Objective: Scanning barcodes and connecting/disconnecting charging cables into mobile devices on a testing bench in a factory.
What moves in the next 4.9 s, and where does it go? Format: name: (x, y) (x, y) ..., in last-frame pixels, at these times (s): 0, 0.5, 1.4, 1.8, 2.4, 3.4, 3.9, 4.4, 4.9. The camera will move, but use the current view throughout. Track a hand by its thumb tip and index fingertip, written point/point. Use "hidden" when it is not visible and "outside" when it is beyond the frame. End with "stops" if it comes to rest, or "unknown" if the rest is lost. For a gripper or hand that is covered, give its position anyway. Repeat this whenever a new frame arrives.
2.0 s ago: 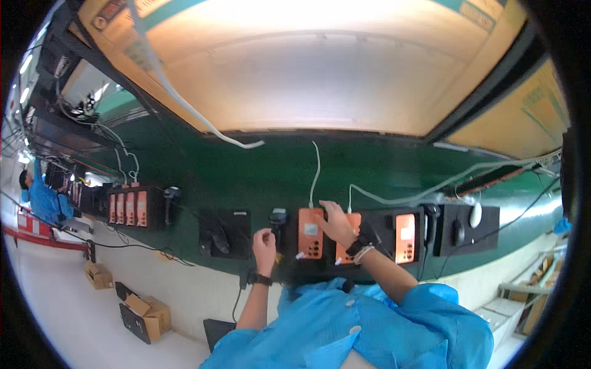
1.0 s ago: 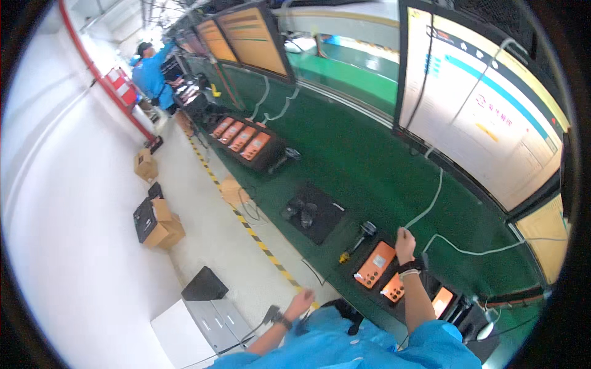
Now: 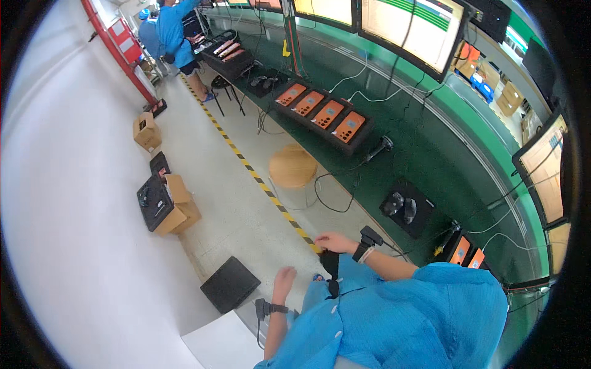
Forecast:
black barcode scanner: (380, 149) (380, 149) (380, 149) (380, 149) (380, 149) (387, 159) (370, 147) (355, 137) (354, 137)
white charging cable: (380, 100) (380, 100) (380, 100) (397, 105) (399, 109) (425, 147) (406, 120) (401, 111) (401, 110)
left hand: (292, 271)/(293, 269) (242, 152)/(247, 152) (287, 123)/(288, 123) (287, 123)/(285, 124) (296, 125)/(299, 132) (351, 129)/(355, 114) (353, 136)/(359, 116) stops
right hand: (316, 244)/(315, 244) (310, 127)/(304, 127) (338, 129)/(340, 136) (354, 110)/(359, 115) (356, 110)/(356, 115) (375, 161)/(385, 173) (357, 156)/(369, 158) (345, 144)/(354, 149) (343, 143)/(354, 149)

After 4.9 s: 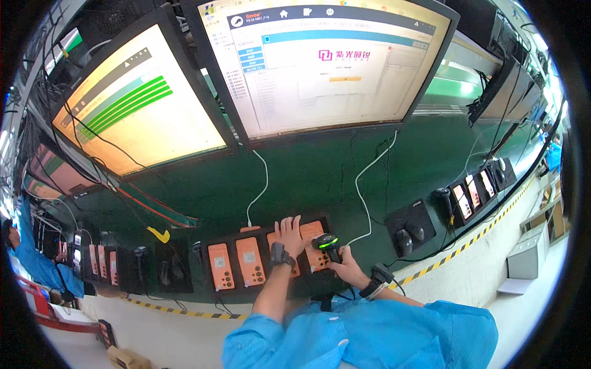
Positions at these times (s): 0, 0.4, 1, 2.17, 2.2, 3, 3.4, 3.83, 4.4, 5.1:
black barcode scanner: (328, 246) (353, 218) (350, 216) (337, 245) stops
white charging cable: (358, 184) (367, 175) (367, 176) (362, 189) (362, 187) (358, 186) (358, 185) (357, 185) (356, 185) (360, 182)
left hand: (311, 239)/(297, 217) (314, 246)/(296, 235) (320, 242)/(319, 240) (320, 238)/(298, 214) stops
right hand: (327, 263)/(339, 254) (349, 234)/(360, 228) (357, 229)/(356, 231) (339, 264)/(348, 254) (337, 263)/(347, 255) (331, 262)/(342, 254) (333, 262)/(342, 252) (332, 261)/(342, 252) (330, 261)/(341, 253) (336, 258)/(344, 251)

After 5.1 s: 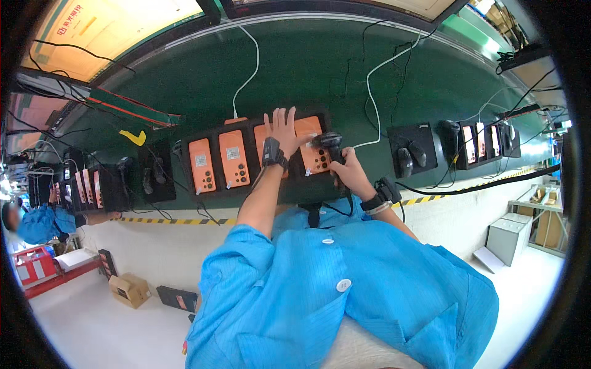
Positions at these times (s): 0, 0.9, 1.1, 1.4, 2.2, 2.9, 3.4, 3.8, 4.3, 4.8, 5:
black barcode scanner: (331, 144) (337, 139) (354, 125) stops
orange smartphone: (312, 145) (312, 145) (312, 145) (314, 144) (318, 153) (315, 141) (314, 132) stops
white charging cable: (368, 83) (367, 86) (379, 73) (379, 76) (368, 81) (362, 74) stops
white charging cable: (256, 68) (256, 68) (256, 68) (256, 68) (256, 68) (256, 68) (256, 68) (270, 70) (247, 73) (220, 88) (222, 86)
left hand: (313, 136)/(292, 107) (308, 134)/(291, 112) (308, 155)/(293, 146) (313, 143)/(301, 139) (320, 149)/(320, 142) (317, 131)/(312, 121) (237, 151)/(233, 141) (207, 186)/(192, 183) (202, 183)/(199, 183) (192, 156)/(191, 158) (190, 164)/(187, 162)
right hand: (331, 163)/(341, 157) (335, 157)/(346, 151) (351, 137)/(361, 133) (353, 138)/(355, 138) (316, 129)/(316, 129) (333, 132)/(335, 129) (260, 126)/(265, 122) (244, 112)/(252, 119) (237, 121)/(244, 122) (213, 157)/(221, 139) (214, 156)/(220, 138)

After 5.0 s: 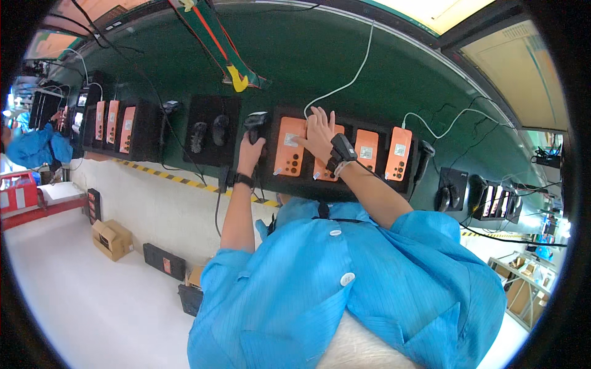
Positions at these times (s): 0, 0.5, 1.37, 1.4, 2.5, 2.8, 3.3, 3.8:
black barcode scanner: (256, 124) (276, 152) (267, 127) (266, 126) (261, 130) stops
orange smartphone: (290, 147) (290, 147) (292, 145) (292, 145) (292, 161) (292, 157) (297, 132) (297, 132)
white charging cable: (355, 78) (354, 80) (362, 93) (361, 93) (351, 110) (361, 100) (355, 72) (355, 72)
left hand: (262, 136)/(255, 131) (283, 168)/(276, 168) (274, 138)/(258, 130) (273, 137)/(257, 129) (289, 154)/(289, 143) (271, 155)/(267, 145) (265, 230)/(265, 227) (290, 215)/(291, 216)
right hand: (297, 138)/(311, 122) (296, 139)/(311, 120) (291, 148)/(306, 141) (293, 146)/(307, 139) (293, 145)/(292, 140) (296, 145)/(297, 135) (315, 122)/(317, 112) (335, 236)/(337, 229)

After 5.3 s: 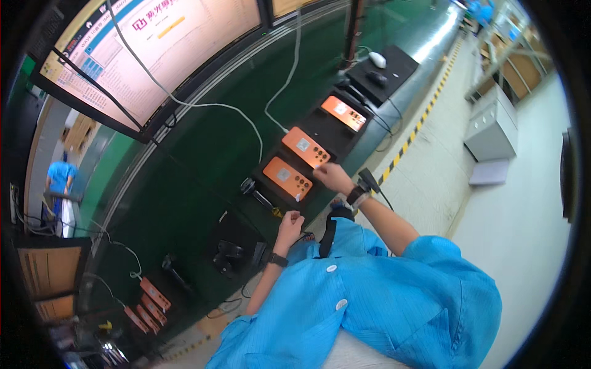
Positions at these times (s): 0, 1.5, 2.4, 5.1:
white charging cable: (287, 81) (290, 88) (317, 71) hidden
left hand: (301, 216)/(298, 213) (285, 213)/(280, 222) (283, 207)/(277, 217) unknown
right hand: (315, 173)/(318, 173) (317, 108)/(318, 112) (362, 123)/(364, 121) outside

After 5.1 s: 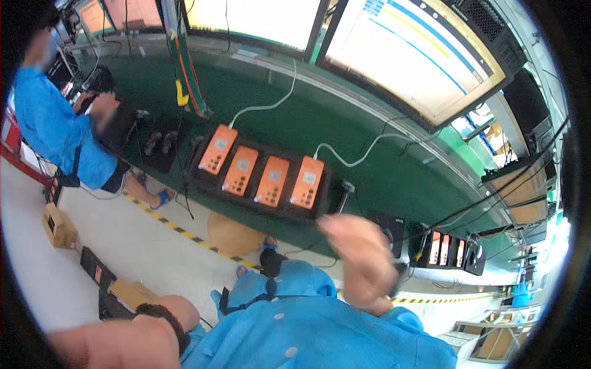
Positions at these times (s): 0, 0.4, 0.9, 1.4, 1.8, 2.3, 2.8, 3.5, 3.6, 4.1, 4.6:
right hand: (332, 275)/(331, 243) (303, 199)/(311, 190) (321, 207)/(332, 201) stops

